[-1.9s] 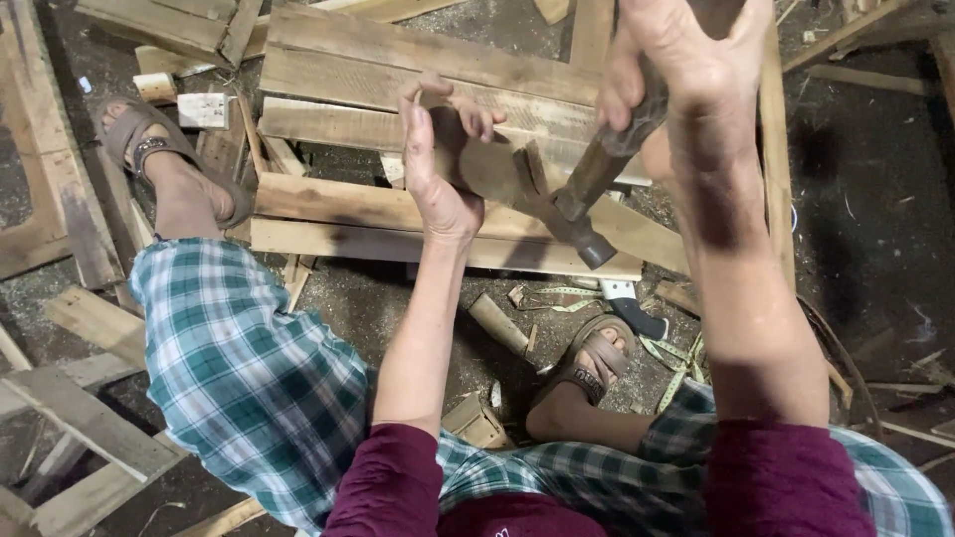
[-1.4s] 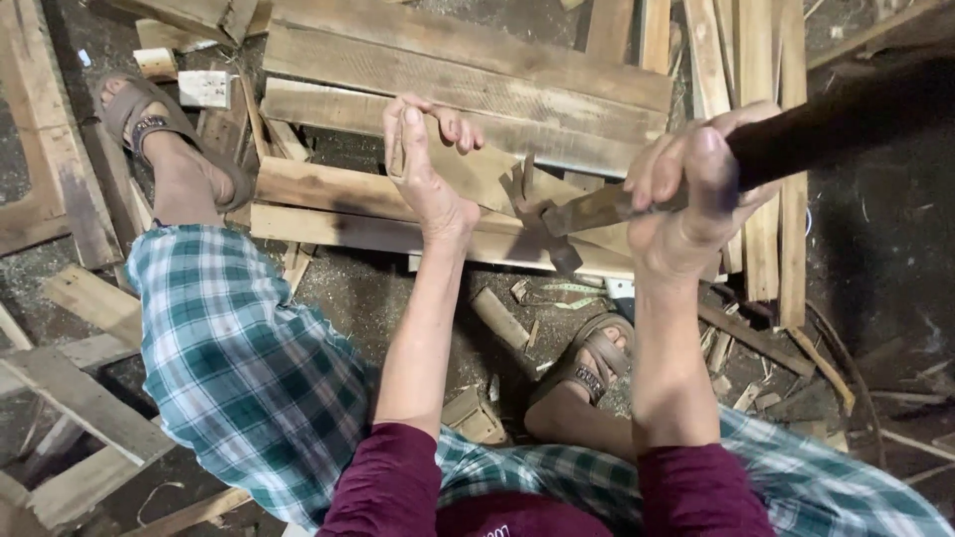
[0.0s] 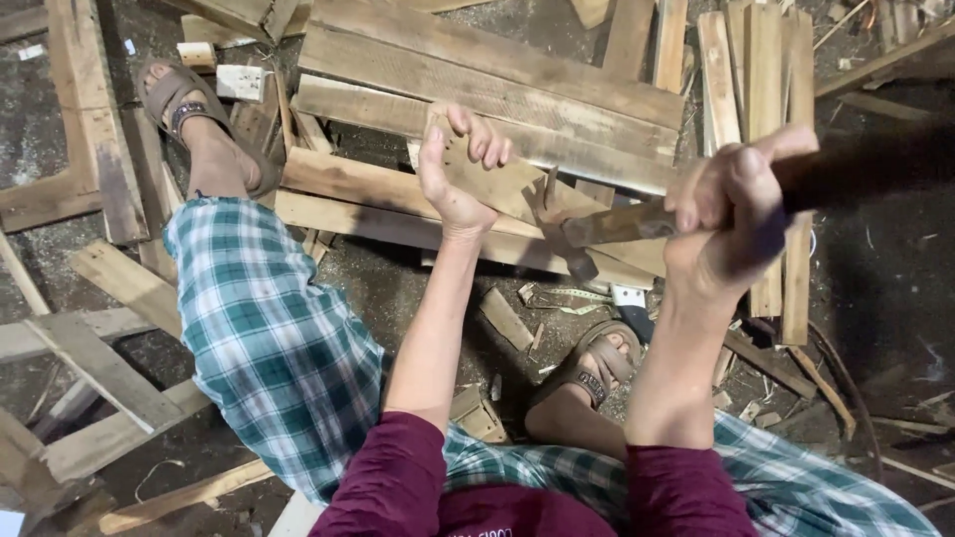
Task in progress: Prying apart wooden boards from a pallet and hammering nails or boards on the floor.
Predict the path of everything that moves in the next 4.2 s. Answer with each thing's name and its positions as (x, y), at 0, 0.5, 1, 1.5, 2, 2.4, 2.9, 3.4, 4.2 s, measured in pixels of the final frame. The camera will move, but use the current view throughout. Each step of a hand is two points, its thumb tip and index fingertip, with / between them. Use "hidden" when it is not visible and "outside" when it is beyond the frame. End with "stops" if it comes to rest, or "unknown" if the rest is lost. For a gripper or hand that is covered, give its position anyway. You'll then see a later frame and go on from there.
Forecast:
claw hammer: (694, 212) (707, 232) (687, 149) (682, 122) (626, 131) (590, 137) (655, 172) (630, 141) (514, 148)
light wooden plank: (537, 206) (544, 204) (573, 218) (589, 216) (563, 204) (564, 221) (568, 218) (570, 216) (535, 224)
left hand: (441, 134)/(456, 134) (438, 135)/(461, 138) (480, 163)/(486, 150) (551, 205)/(527, 169) (476, 138)/(478, 107) (394, 141)/(409, 126) (432, 134)/(432, 126) (454, 152)/(459, 141) (389, 143)/(396, 142)
right hand: (739, 157)/(753, 185) (749, 190)/(750, 197) (723, 17)/outside outside unknown

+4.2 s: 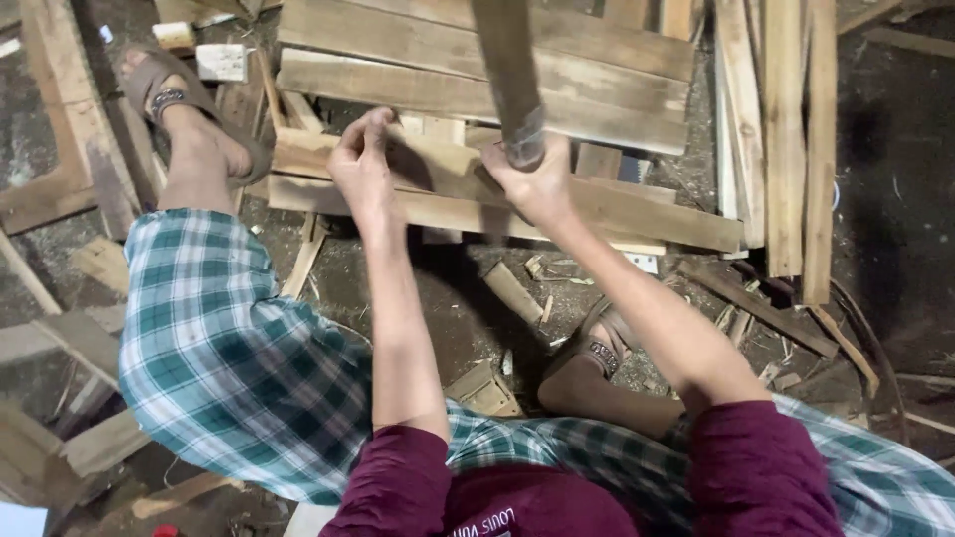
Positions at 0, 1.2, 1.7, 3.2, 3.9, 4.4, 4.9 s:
claw hammer: (518, 112) (733, 151) (839, 112) (896, 144) (816, 77) (767, 222) (823, 273)
light wooden plank: (545, 194) (540, 200) (644, 235) (698, 224) (689, 142) (715, 208) (720, 232)
left hand: (383, 116)/(391, 114) (451, 226)/(432, 141) (575, 262)/(544, 206) (696, 216)/(648, 197) (657, 266)/(625, 209) (609, 273)/(603, 254) (648, 311)/(657, 321)
right hand: (480, 143)/(493, 161) (644, 155)/(668, 167) (710, 178)/(745, 186) (830, 142)/(869, 168) (720, 121)/(772, 35) (701, 224)/(714, 232) (814, 264)/(802, 263)

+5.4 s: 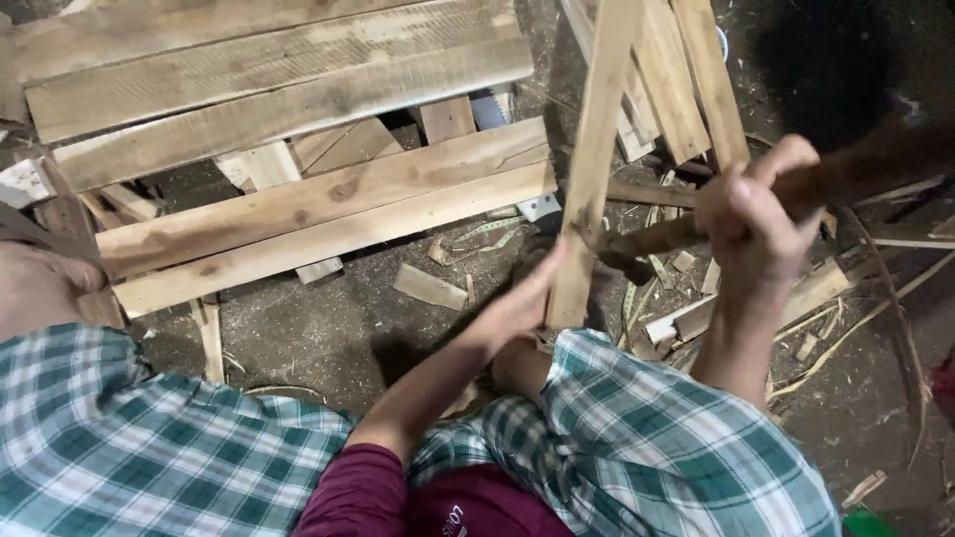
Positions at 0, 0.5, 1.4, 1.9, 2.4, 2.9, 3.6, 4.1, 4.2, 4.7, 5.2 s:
claw hammer: (754, 206) (723, 263) (776, 350) (737, 190) (715, 209) (722, 198) (695, 207) stops
light wooden plank: (600, 127) (528, 141) (238, 120) (194, 167) (131, 218) (230, 215) (347, 227) (314, 169) (315, 166) (332, 158) (335, 148)
left hand: (556, 238)/(589, 253) (550, 52)/(551, 55) (80, 97)/(104, 89) (7, 162)/(29, 122) outside (214, 210)/(222, 187) (311, 222)/(324, 204) (178, 226)/(175, 225) (154, 224)/(131, 227) (119, 192)/(85, 187) (76, 177)/(77, 178)
right hand: (734, 194)/(757, 201) (771, 282)/(782, 283) (893, 359)/(885, 362) (840, 177)/(825, 187) (772, 210)/(758, 220) (775, 198)/(749, 191) (612, 189)/(615, 175) (545, 111)/(547, 85) (539, 108)/(541, 84) (534, 96)/(532, 88) (537, 87)/(536, 79)

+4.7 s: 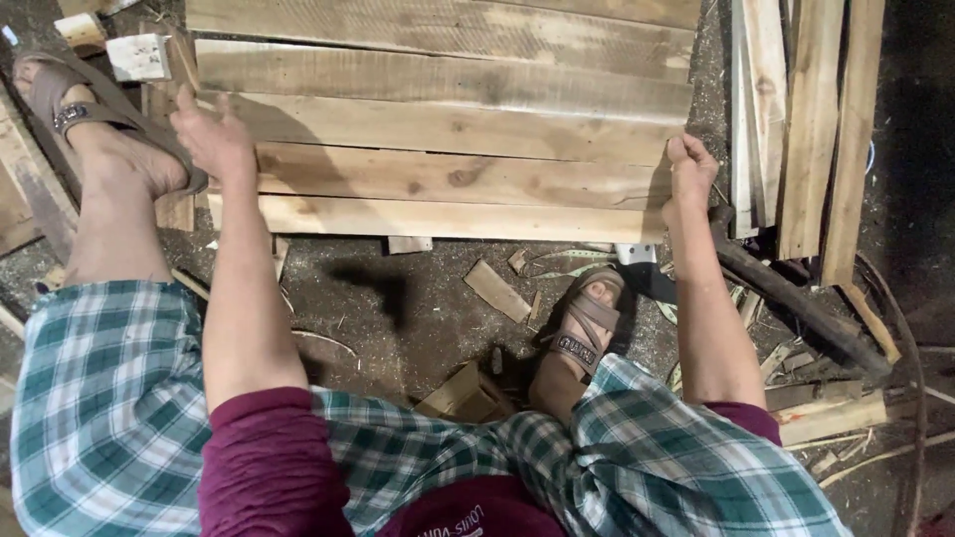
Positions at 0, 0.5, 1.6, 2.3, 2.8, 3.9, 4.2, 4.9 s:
claw hammer: (791, 301) (791, 301) (791, 301) (791, 301) (791, 301) (780, 271) (699, 183) (682, 173)
light wooden plank: (440, 130) (453, 124) (442, 142) (443, 152) (438, 144) stops
left hand: (225, 98)/(193, 83) (196, 76)/(196, 77) (205, 122)/(207, 105) (204, 108)/(208, 106) (579, 180)/(565, 130) (570, 174)/(571, 130) (574, 174)/(569, 125) (577, 178)/(567, 128)
right hand: (673, 142)/(674, 132) (690, 141)/(692, 132) (676, 162)/(683, 141) (673, 146)/(673, 145) (672, 127)/(679, 139) (745, 218)/(746, 192) (667, 135)/(666, 102) (649, 136)/(650, 103)

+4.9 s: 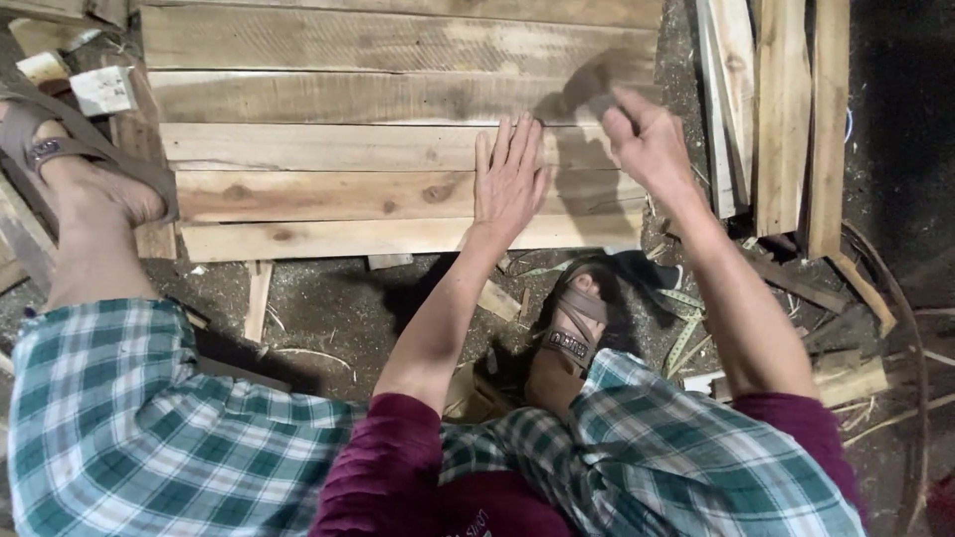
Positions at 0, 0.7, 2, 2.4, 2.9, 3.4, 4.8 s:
claw hammer: (645, 157) (661, 198) (630, 160) (636, 194) (624, 216) (650, 225) (773, 266)
left hand: (550, 170)/(534, 122) (546, 130)/(526, 76) (530, 129)/(518, 80) (527, 128)/(518, 78) (527, 125)/(518, 76) (527, 124)/(522, 79) (531, 137)/(531, 94)
right hand: (611, 122)/(610, 89) (641, 133)/(648, 100) (616, 117)/(617, 88) (612, 155)/(612, 123) (606, 191)/(606, 165) (635, 196)/(633, 194) (642, 151)/(654, 130)

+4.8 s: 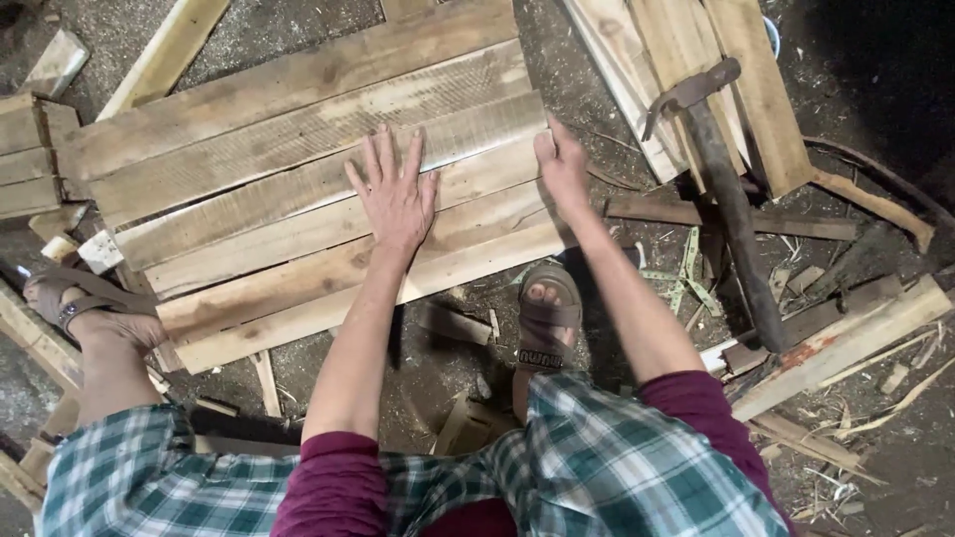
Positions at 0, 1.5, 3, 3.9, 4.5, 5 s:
claw hammer: (728, 201) (615, 237) (734, 149) (692, 154) stops
light wooden plank: (351, 218) (351, 218) (351, 218) (351, 218) (351, 218) (372, 209)
grayish saw-marked plank: (336, 178) (336, 178) (361, 200) (363, 181) (352, 182) (347, 173)
left hand: (435, 171)/(421, 133) (435, 175)/(418, 137) (123, 242)/(134, 240) (150, 236)/(159, 237) (140, 234)/(150, 233) (129, 231)/(140, 229)
right hand: (545, 139)/(552, 114) (598, 162)/(595, 145) (716, 142)/(724, 108) (539, 83)/(542, 87) (534, 81)/(538, 77) (538, 93)/(549, 96)

